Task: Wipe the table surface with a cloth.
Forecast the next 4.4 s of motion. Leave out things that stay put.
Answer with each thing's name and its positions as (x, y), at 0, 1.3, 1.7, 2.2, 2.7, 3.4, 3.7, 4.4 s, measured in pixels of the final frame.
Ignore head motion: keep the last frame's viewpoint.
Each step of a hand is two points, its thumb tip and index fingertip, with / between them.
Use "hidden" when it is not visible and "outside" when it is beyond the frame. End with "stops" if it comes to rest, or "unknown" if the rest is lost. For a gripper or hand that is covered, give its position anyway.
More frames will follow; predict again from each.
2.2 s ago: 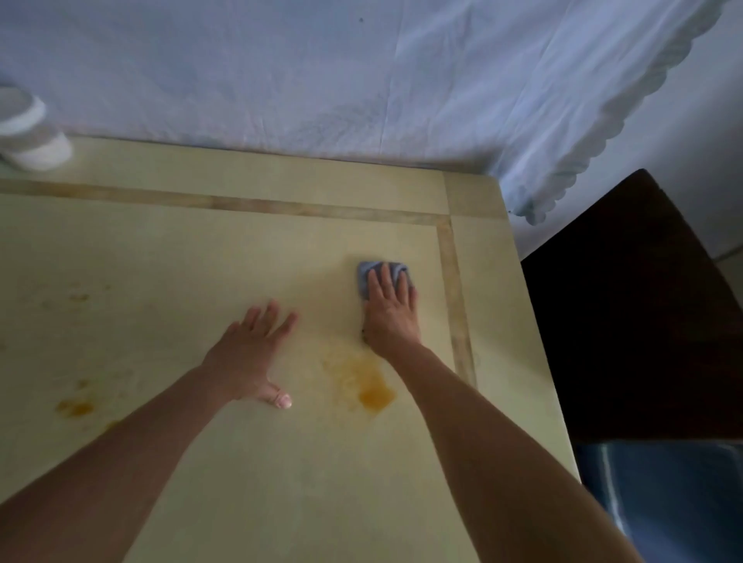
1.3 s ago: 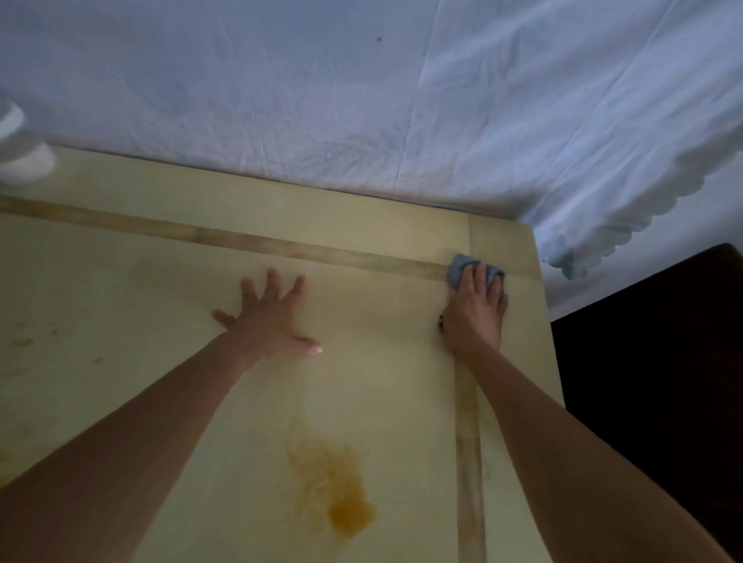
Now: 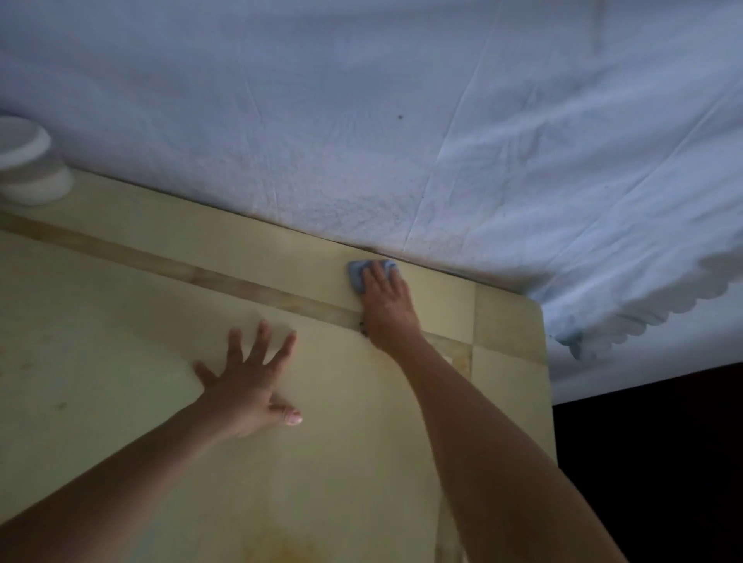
blue cloth: (371, 276) (341, 252) (272, 267) (227, 342) (297, 384) (332, 447) (393, 524) outside
left hand: (303, 415)/(293, 327) (184, 372)/(192, 280) (185, 372)/(195, 281) (186, 376)/(195, 281) (127, 478)/(186, 365) (101, 549)/(187, 412) outside/(186, 422) outside
right hand: (368, 313)/(369, 268) (332, 278)/(341, 241) (284, 312)/(270, 259) (236, 382)/(212, 328) (289, 433)/(291, 366) (319, 491)/(333, 423) (372, 559)/(389, 495) outside

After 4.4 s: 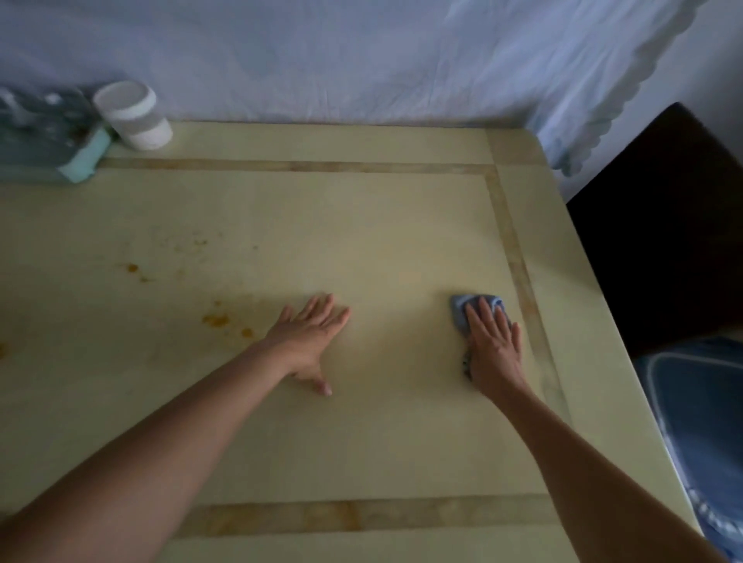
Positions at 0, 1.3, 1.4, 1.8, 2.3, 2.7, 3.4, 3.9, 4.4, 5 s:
blue cloth: (477, 313) (427, 481) (372, 515) (523, 543) outside (485, 541) (399, 477) (208, 445) (326, 310) (334, 283)
left hand: (331, 391)/(348, 301) (292, 530)/(321, 412) (292, 528)/(319, 412) outside/(291, 488) outside/(279, 494) outside/(144, 492) outside/(135, 503) outside/(134, 457) (117, 446)/(89, 353) (120, 447)/(89, 354)
right hand: (475, 350)/(473, 299) (430, 536)/(415, 469) outside/(355, 512) outside/(518, 531) outside outside/(480, 531) (379, 534)/(397, 463) (224, 492)/(203, 433) (320, 353)/(319, 299) (336, 326)/(333, 282)

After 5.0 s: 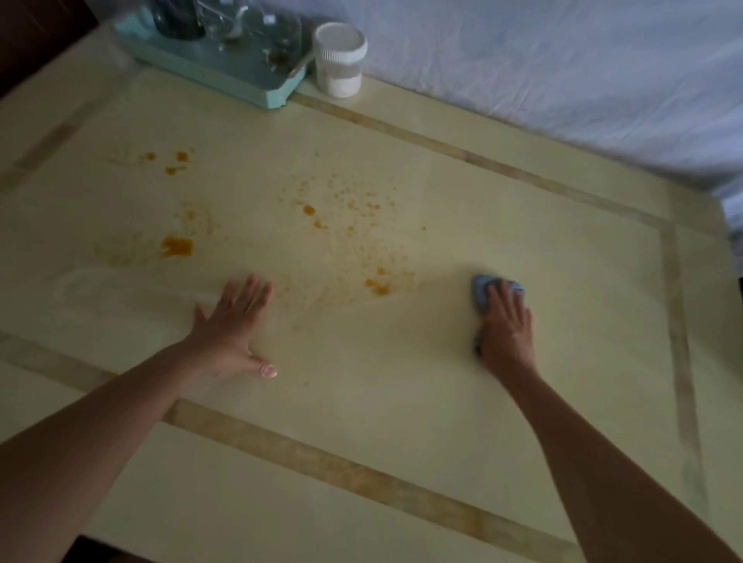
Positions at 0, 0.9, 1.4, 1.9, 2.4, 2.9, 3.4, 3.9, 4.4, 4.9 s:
blue cloth: (497, 293) (458, 266) (406, 221) (430, 207) (367, 176) (477, 154) (340, 140) (486, 127) (379, 93) (479, 127)
left hand: (276, 375)/(265, 280) (276, 374)/(266, 278) (284, 277)/(275, 200) (297, 197)/(283, 136) (307, 179)/(278, 145) (306, 173)/(281, 145) (308, 173)/(281, 143) (314, 147)/(283, 138) (312, 147)/(283, 140) (305, 175)/(280, 143)
right hand: (487, 335)/(493, 290) (451, 313)/(454, 265) (400, 258)/(398, 216) (423, 241)/(429, 201) (367, 208)/(361, 165) (463, 184)/(477, 148) (344, 173)/(334, 127) (473, 152)/(489, 126) (367, 131)/(371, 84) (460, 155)/(472, 126)

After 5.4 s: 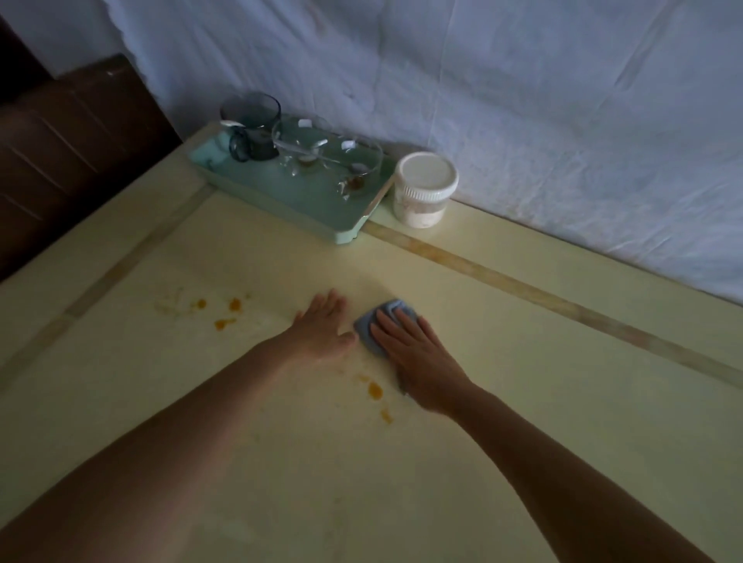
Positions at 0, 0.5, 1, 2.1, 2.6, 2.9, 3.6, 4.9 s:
blue cloth: (384, 324) (394, 261) (360, 410) (447, 542) outside outside outside outside
left hand: (354, 332)/(343, 294) (306, 325)/(314, 293) (301, 336)/(317, 299) outside/(279, 510) outside outside outside outside/(48, 434)
right hand: (398, 365)/(372, 315) (387, 297)/(384, 246) (385, 462)/(346, 411) outside/(436, 517) outside outside outside outside

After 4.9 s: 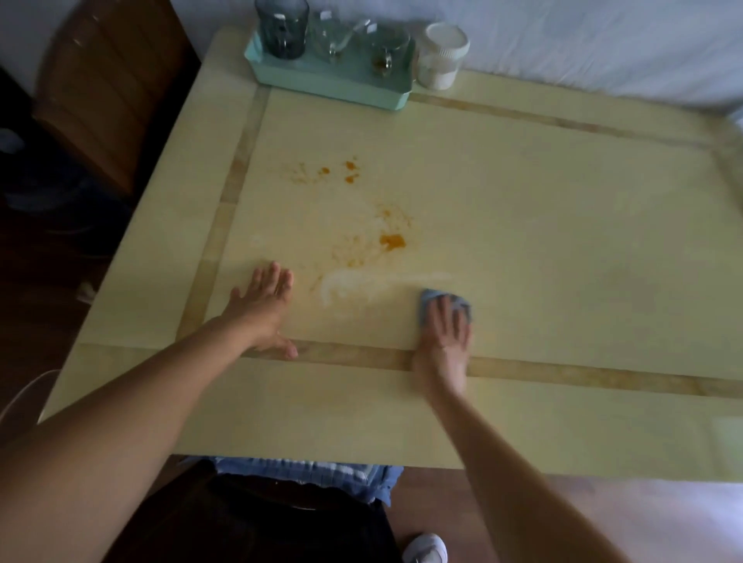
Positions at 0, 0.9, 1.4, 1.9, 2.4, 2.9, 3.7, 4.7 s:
blue cloth: (445, 309) (358, 269) (486, 215) (358, 236) (379, 146) (393, 150) (326, 155) (180, 147)
left hand: (297, 354)/(286, 267) (298, 356)/(284, 271) (297, 275)/(270, 217) (302, 263)/(271, 215) (302, 270)/(273, 211) (302, 269)/(273, 210) (280, 260)/(257, 197) (242, 267)/(194, 201)
right hand: (437, 348)/(437, 300) (367, 298)/(348, 261) (479, 243)/(480, 211) (380, 264)/(353, 235) (380, 178)/(369, 139) (395, 173)/(393, 154) (335, 178)/(322, 159) (207, 172)/(162, 143)

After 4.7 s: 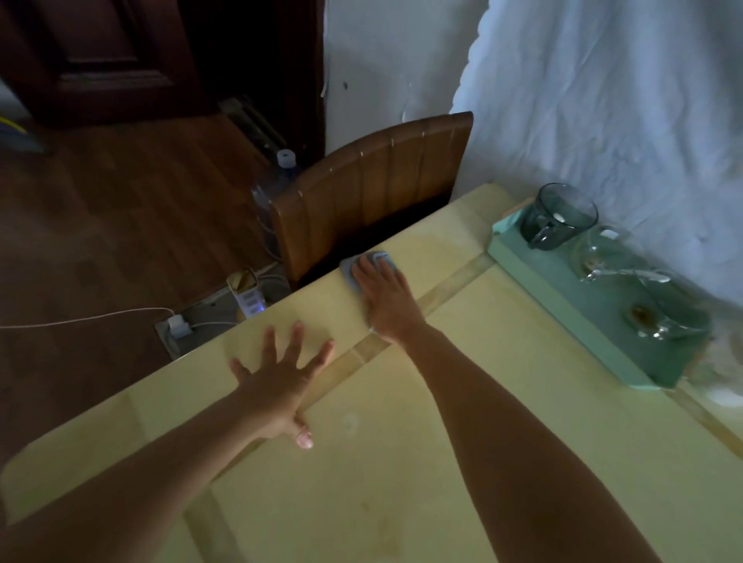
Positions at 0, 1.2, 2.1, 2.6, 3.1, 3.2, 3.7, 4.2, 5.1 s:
blue cloth: (367, 269) (469, 513) outside outside outside outside outside outside outside
left hand: (312, 440)/(331, 334) (194, 513)/(251, 386) outside/(230, 434) outside/(237, 528) outside/(221, 562) outside outside outside/(223, 556) (106, 526)/(176, 419)
right hand: (371, 304)/(355, 258) (459, 562)/(455, 491) outside outside outside outside outside outside outside

